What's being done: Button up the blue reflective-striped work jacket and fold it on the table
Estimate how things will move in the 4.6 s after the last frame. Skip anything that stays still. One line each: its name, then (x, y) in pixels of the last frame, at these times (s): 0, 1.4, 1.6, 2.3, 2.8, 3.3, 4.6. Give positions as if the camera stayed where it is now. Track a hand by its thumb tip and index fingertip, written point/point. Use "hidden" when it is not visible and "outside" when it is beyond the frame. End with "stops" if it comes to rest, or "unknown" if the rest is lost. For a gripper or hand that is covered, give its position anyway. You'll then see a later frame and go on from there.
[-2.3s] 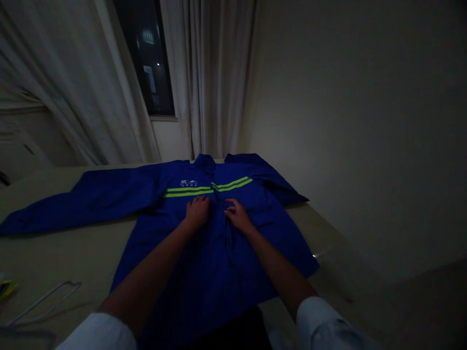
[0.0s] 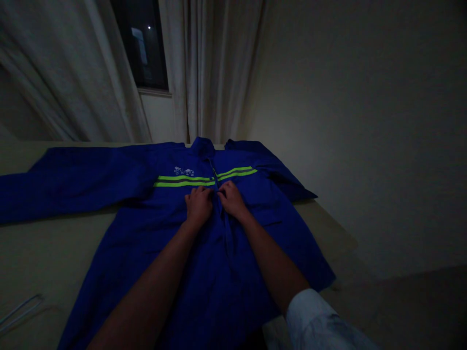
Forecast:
blue work jacket with reflective stripes: (216, 215) (221, 217) (223, 232) stops
left hand: (209, 195)/(213, 191) (215, 200)/(219, 198) (217, 213)/(222, 211) (216, 213)/(217, 215) (217, 214)/(220, 217) stops
right hand: (218, 193)/(217, 192) (228, 219)/(228, 212) stops

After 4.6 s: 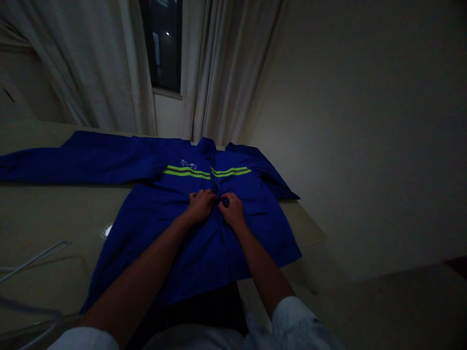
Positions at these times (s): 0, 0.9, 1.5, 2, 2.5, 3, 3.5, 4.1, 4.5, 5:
left hand: (211, 201)/(217, 202) (218, 206)/(214, 206) (222, 233)/(221, 228) (219, 230)/(219, 229) (218, 222)/(217, 222) (215, 223)/(216, 221) (215, 223)/(215, 222) (213, 225)/(214, 223) (209, 226)/(214, 224) (212, 224)/(217, 224)
right hand: (222, 203)/(219, 199) (223, 216)/(222, 209) (233, 237)/(229, 237) (227, 229)/(225, 228) (224, 222)/(223, 222) (224, 222)/(223, 221) (222, 223)/(222, 222) (222, 224)/(222, 222) (220, 224)/(219, 221) (223, 228)/(222, 230)

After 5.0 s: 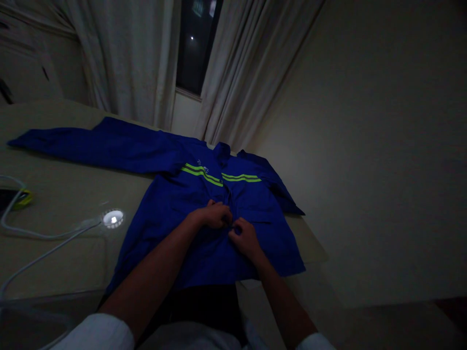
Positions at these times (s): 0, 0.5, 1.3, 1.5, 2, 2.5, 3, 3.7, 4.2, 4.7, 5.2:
left hand: (224, 226)/(228, 226) (223, 231)/(224, 228) (222, 233)/(226, 231) (224, 233)/(226, 230) (223, 230)/(227, 227) (223, 231)/(225, 228) (222, 231)/(226, 229) (226, 233)/(227, 230) (235, 235)/(234, 221) (224, 199)/(217, 187) (222, 203)/(221, 191)
right hand: (233, 231)/(232, 233) (233, 229)/(232, 230) (230, 235)/(232, 235) (230, 235)/(234, 236) (234, 231)/(232, 229) (233, 233)/(231, 232) (237, 230)/(236, 230) (234, 231)/(234, 231) (249, 222)/(249, 224) (232, 261)/(234, 232) (235, 208)/(236, 195)

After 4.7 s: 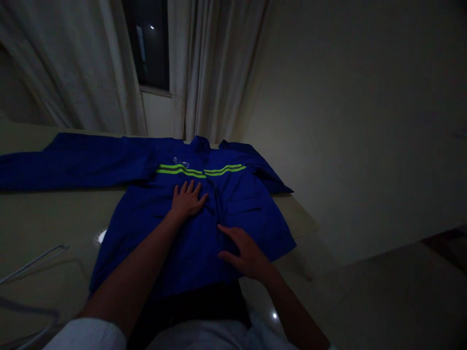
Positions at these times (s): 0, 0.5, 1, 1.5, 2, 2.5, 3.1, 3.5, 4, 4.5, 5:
blue work jacket with reflective stripes: (214, 209) (209, 202) (209, 202) (213, 184) (211, 182) (206, 185) (205, 190) (206, 195) (212, 199) (208, 195) (208, 198)
left hand: (207, 194)/(200, 183) (206, 198)/(204, 187) (200, 188)/(196, 193) (199, 144)/(190, 134) (199, 155)/(195, 155) (199, 154)/(200, 152) (189, 162)/(197, 160) (195, 177)/(199, 175) (203, 184)/(203, 184) stops
right hand: (218, 254)/(217, 225) (215, 201)/(217, 188) (201, 185)/(201, 178) (199, 187)/(202, 176) (198, 187)/(202, 177) (199, 189)/(202, 181) (203, 188)/(202, 180) (210, 184)/(210, 178) stops

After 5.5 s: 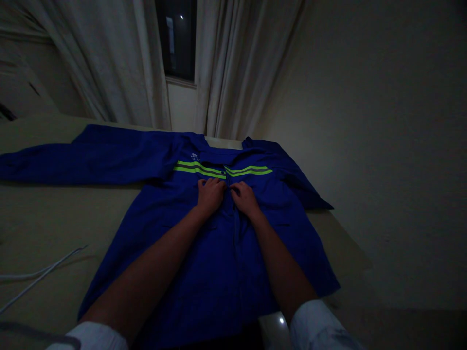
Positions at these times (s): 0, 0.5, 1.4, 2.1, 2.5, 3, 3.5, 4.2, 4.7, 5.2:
blue work jacket with reflective stripes: (228, 210) (228, 211) (228, 210) (227, 209) (227, 209) (228, 209) (227, 208) (231, 208) (234, 212) (234, 217)
left hand: (224, 187)/(225, 189) (224, 187)/(224, 190) (225, 186)/(226, 183) (223, 186)/(225, 182) (224, 185)/(226, 181) (224, 184)/(223, 181) (224, 184)/(220, 182) (222, 187)/(228, 185) (226, 192)/(228, 189) (230, 213)/(232, 213)
right hand: (232, 191)/(227, 188) (230, 190)/(227, 187) (228, 188)/(227, 187) (231, 186)/(227, 187) (230, 186)/(227, 185) (229, 187)/(229, 185) (231, 189)/(227, 184) (240, 203)/(234, 198) (242, 205)/(241, 206) (240, 211)/(240, 210)

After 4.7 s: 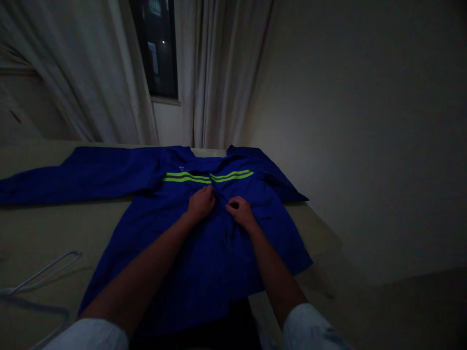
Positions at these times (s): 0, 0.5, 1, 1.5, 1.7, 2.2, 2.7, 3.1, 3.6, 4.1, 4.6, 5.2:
left hand: (211, 196)/(213, 193) (216, 213)/(217, 213) (216, 211)/(218, 212) (216, 209)/(218, 208) (216, 210)/(217, 209) (217, 210)/(216, 206) (214, 210)/(214, 203) (215, 210)/(213, 204) (215, 210)/(213, 204) (214, 211)/(214, 204) (214, 210)/(212, 205) (217, 207)/(210, 202)
right hand: (226, 206)/(225, 207) (225, 211)/(225, 211) (223, 208)/(221, 210) (221, 211)/(220, 209) stops

